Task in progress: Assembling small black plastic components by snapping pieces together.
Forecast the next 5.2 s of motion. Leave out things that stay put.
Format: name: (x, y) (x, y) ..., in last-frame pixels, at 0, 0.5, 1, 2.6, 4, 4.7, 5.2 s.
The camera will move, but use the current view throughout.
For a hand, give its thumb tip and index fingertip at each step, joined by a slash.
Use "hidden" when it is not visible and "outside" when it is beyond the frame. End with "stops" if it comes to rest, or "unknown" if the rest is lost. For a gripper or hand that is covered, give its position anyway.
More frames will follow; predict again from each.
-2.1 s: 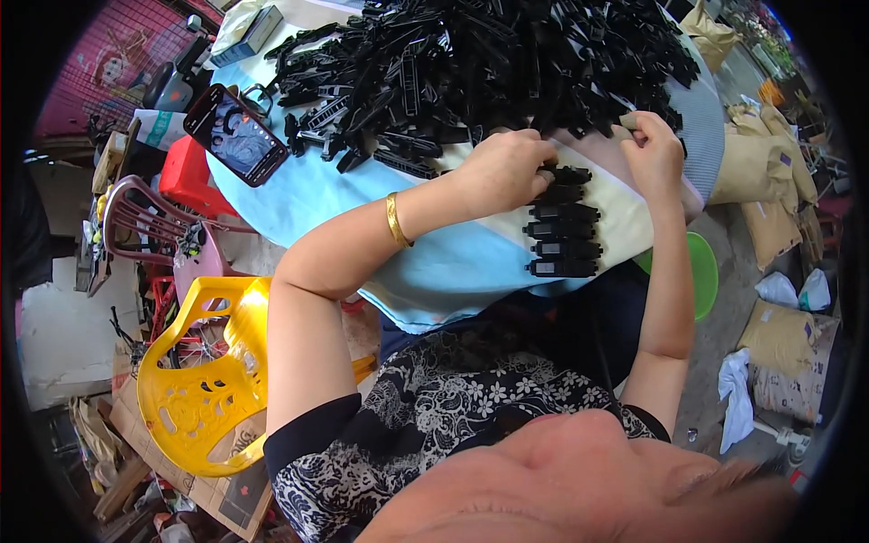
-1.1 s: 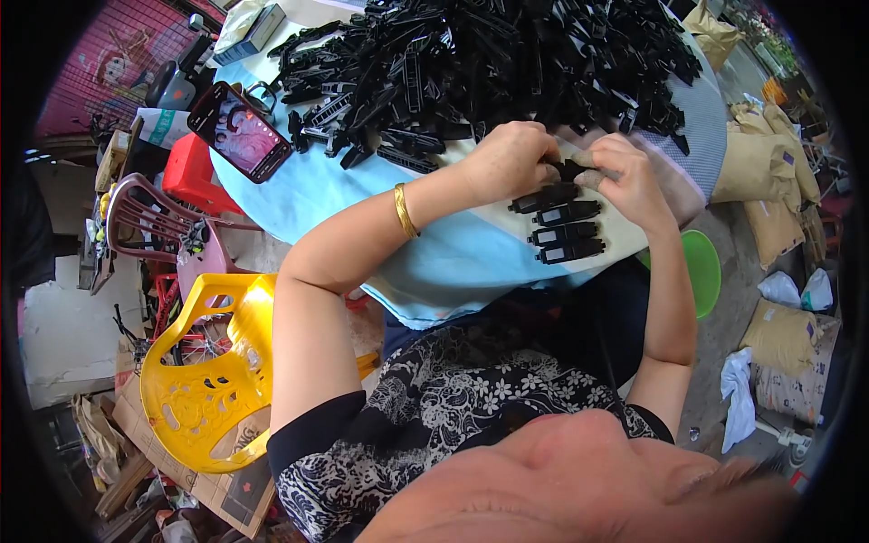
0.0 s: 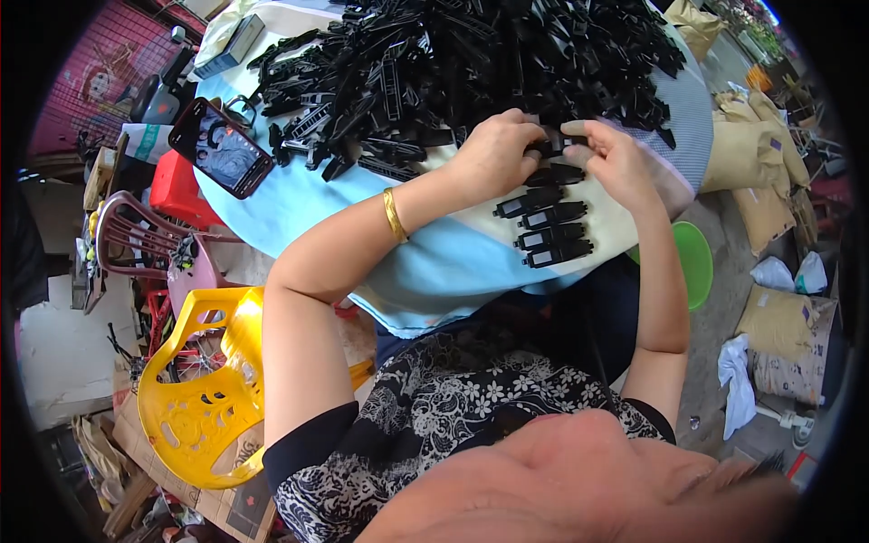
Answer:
left hand: (531, 158)/(541, 142) (522, 147)/(527, 137) (521, 148)/(529, 138) (505, 188)/(521, 173) (522, 188)/(532, 173) (509, 191)/(515, 176) (505, 151)/(510, 139)
right hand: (568, 150)/(562, 138) (577, 150)/(581, 138) (560, 152)/(555, 137) (574, 164)/(567, 129) (577, 186)/(580, 168) (559, 189)/(555, 179) (570, 139)/(562, 119)

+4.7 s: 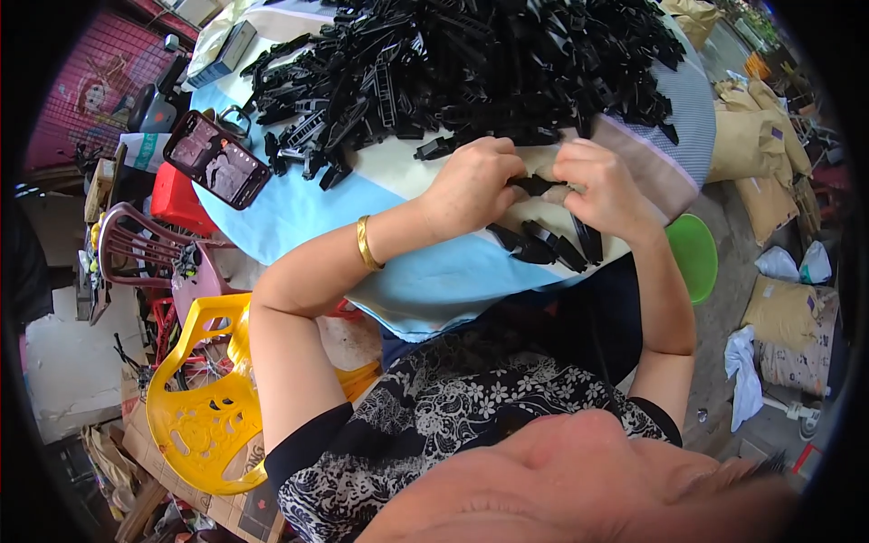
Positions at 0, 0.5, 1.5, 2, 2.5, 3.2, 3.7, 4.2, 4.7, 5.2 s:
black plastic buckle body: (531, 185) (540, 207) (540, 207) (540, 207) (540, 207) (540, 207) (540, 207) (540, 207) hidden hidden
black plastic buckle body: hidden (538, 141) (541, 166) (543, 185) (543, 185) (543, 185) (543, 185) (543, 185) hidden hidden
black plastic buckle body: hidden hidden hidden hidden (530, 162) (532, 162) (540, 176) (536, 180) hidden hidden
black plastic buckle body: hidden hidden hidden (531, 127) (531, 127) (531, 127) (531, 127) (547, 149) (545, 205) (545, 205)
left hand: (510, 193)/(515, 177) (504, 152)/(509, 139) (515, 171)/(520, 154) (480, 137)/(493, 108) (515, 159)/(521, 150) (496, 165)/(505, 151) (506, 169)/(515, 149) (516, 171)/(528, 161) (497, 167)/(530, 147) (494, 166)/(498, 152)
right hand: (560, 188)/(557, 179) (570, 136)/(561, 116) (569, 173)/(571, 162) (578, 121)/(588, 93) (595, 134)/(598, 102) (579, 170)/(573, 158) (577, 135)/(574, 119) (581, 149)/(581, 129) (553, 196)/(559, 179) (562, 178)/(552, 162)

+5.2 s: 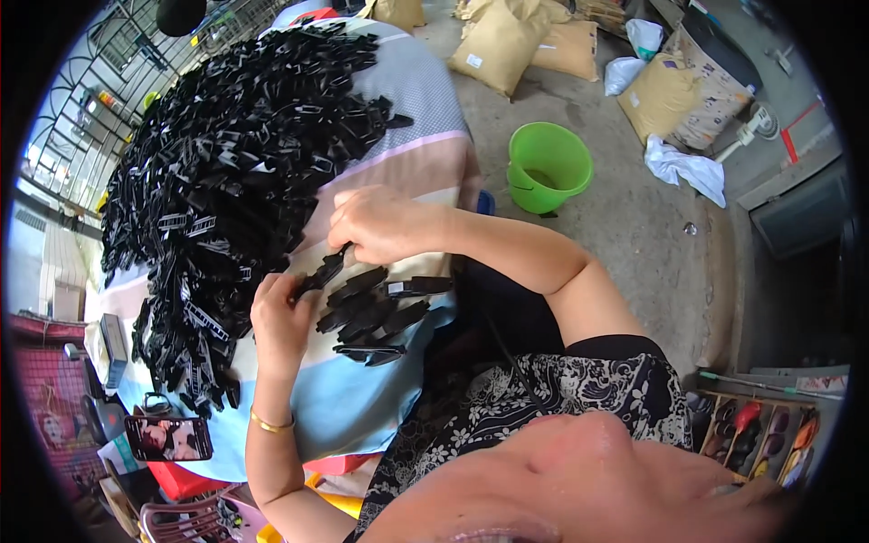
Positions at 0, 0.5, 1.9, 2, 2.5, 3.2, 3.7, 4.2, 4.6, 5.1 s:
black plastic buckle body: (318, 277) (342, 293) hidden hidden hidden hidden hidden hidden hidden hidden
black plastic buckle body: hidden hidden (293, 302) (291, 302) (300, 304) (307, 322) stops
black plastic buckle body: hidden hidden hidden hidden hidden (276, 246) (297, 274) (301, 270) (316, 294) (316, 294)
small black plastic clip: hidden hidden hidden hidden hidden (345, 231) (323, 224) (328, 233) hidden hidden
left hand: (306, 294)/(300, 282) (320, 308)/(302, 293) (318, 294)/(307, 284) (316, 295)/(304, 284) (326, 299)/(314, 287) (305, 250)/(293, 227) (312, 280)/(303, 262) (303, 280)/(298, 269) (263, 286)/(256, 260) (240, 267)/(229, 254)
right hand: (352, 253)/(335, 250) (358, 283)/(351, 268) (339, 260)/(329, 251) (343, 250)/(332, 244) (347, 259)/(336, 258) (370, 225)/(345, 225) (336, 232)/(323, 219) (337, 231)/(323, 232) (342, 211)/(326, 210) (343, 201)/(321, 197)

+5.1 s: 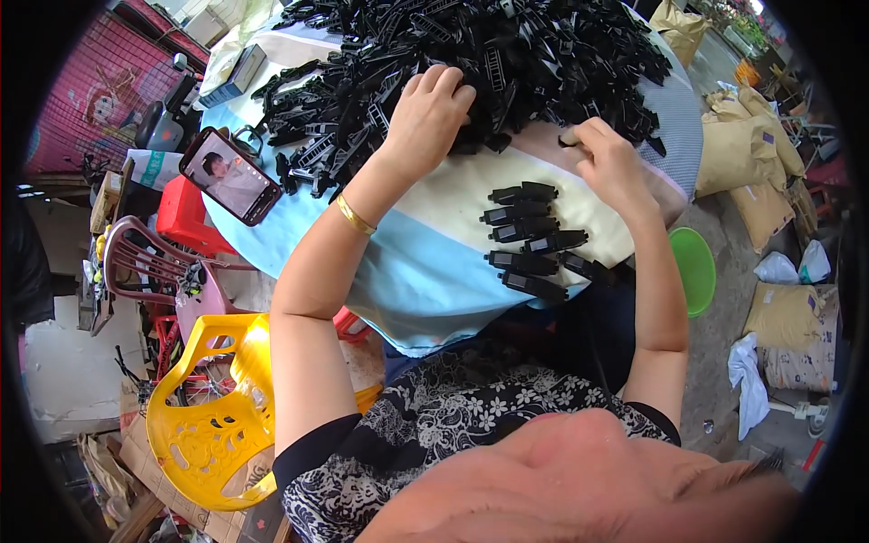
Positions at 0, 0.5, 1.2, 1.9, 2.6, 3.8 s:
black plastic buckle body: hidden (520, 171) (526, 177) (527, 200) stops
small black plastic clip: (566, 140) (572, 170) (552, 177) hidden hidden hidden
left hand: (462, 112)/(466, 95) (513, 181)/(521, 155) (500, 188)/(493, 176) (455, 124)/(467, 101) (493, 186)/(490, 174) (492, 155)/(513, 125)
right hand: (579, 155)/(568, 135) (589, 181)/(580, 160) (567, 180)/(554, 167) (634, 143)/(630, 126) (536, 184)/(529, 163) (607, 149)/(610, 133)

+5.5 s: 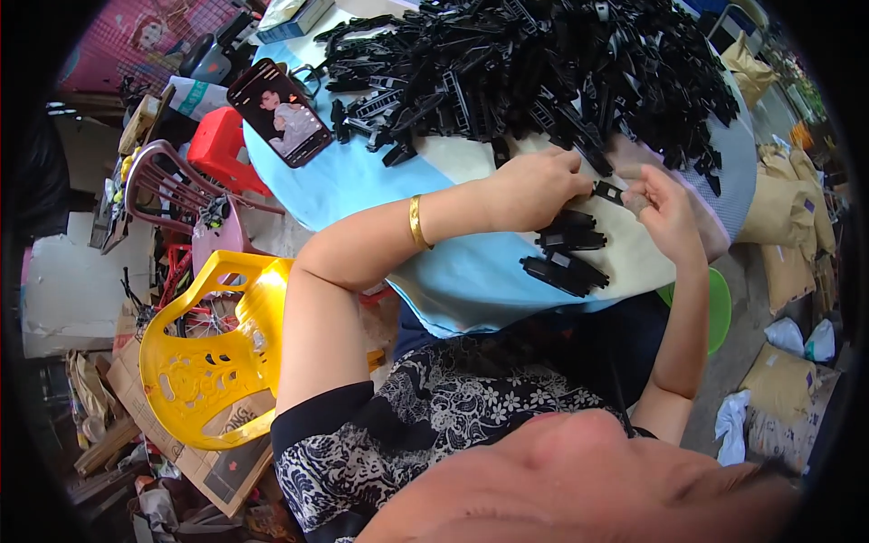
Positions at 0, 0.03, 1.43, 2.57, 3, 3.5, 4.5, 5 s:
black plastic buckle body: (604, 190) (606, 190) (592, 221) (592, 221) (592, 221) (592, 221) hidden hidden
black plastic buckle body: hidden hidden hidden hidden (582, 191) (586, 203) (581, 210) (581, 210)
black plastic buckle body: hidden hidden hidden hidden hidden hidden (595, 174) (593, 192)
left hand: (560, 200)/(571, 190) (559, 201)/(573, 192) (528, 131)/(549, 111) (560, 182)/(564, 167) (559, 194)/(557, 176) (579, 188)/(592, 162) (578, 193)/(579, 176) (572, 190)/(571, 175)
right hand: (621, 196)/(618, 185) (620, 195)/(615, 182) (667, 161)/(671, 143) (631, 208)/(636, 191) (625, 208)/(619, 194) (663, 177)/(662, 159) (606, 194)/(607, 171) (623, 199)/(629, 183)

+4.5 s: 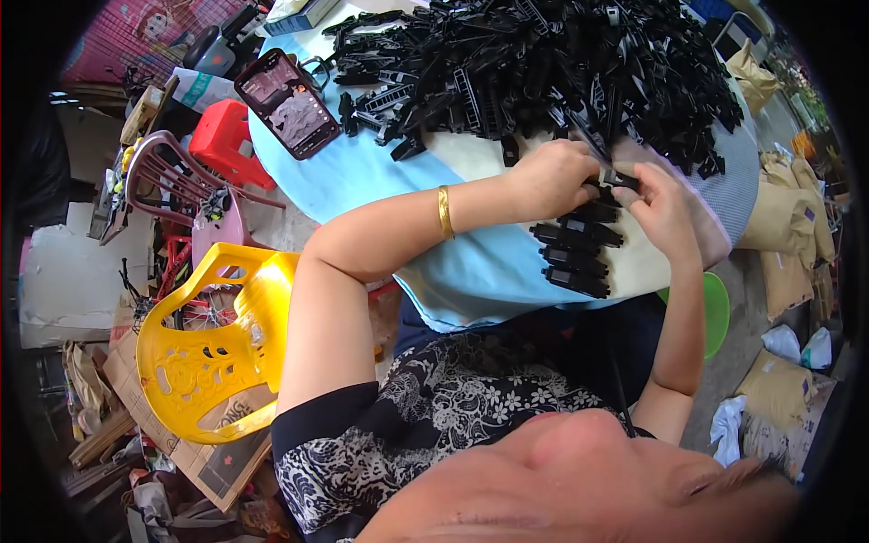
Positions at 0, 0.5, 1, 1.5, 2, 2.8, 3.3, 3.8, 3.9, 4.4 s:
black plastic buckle body: (607, 176) (605, 194) (609, 195) (608, 211) stops
small black plastic clip: hidden hidden hidden hidden hidden (661, 197) (669, 208) (666, 190) (642, 183) (623, 185)
left hand: (587, 196)/(588, 179) (580, 192)/(581, 177) (579, 199)/(580, 185) (574, 155)/(597, 135) (595, 185)/(602, 174) (570, 171)/(595, 142) (588, 171)/(607, 162) (595, 187)/(605, 177) (593, 191)/(606, 178) (574, 184)/(576, 172)
right hand: (614, 198)/(615, 175) (630, 203)/(637, 188) (620, 207)/(625, 190) (699, 171)/(710, 165) (687, 182)/(691, 158) (656, 202)/(660, 186) (653, 218)/(674, 210) (664, 209)/(668, 196) (652, 202)/(650, 183) (635, 194)/(631, 183)

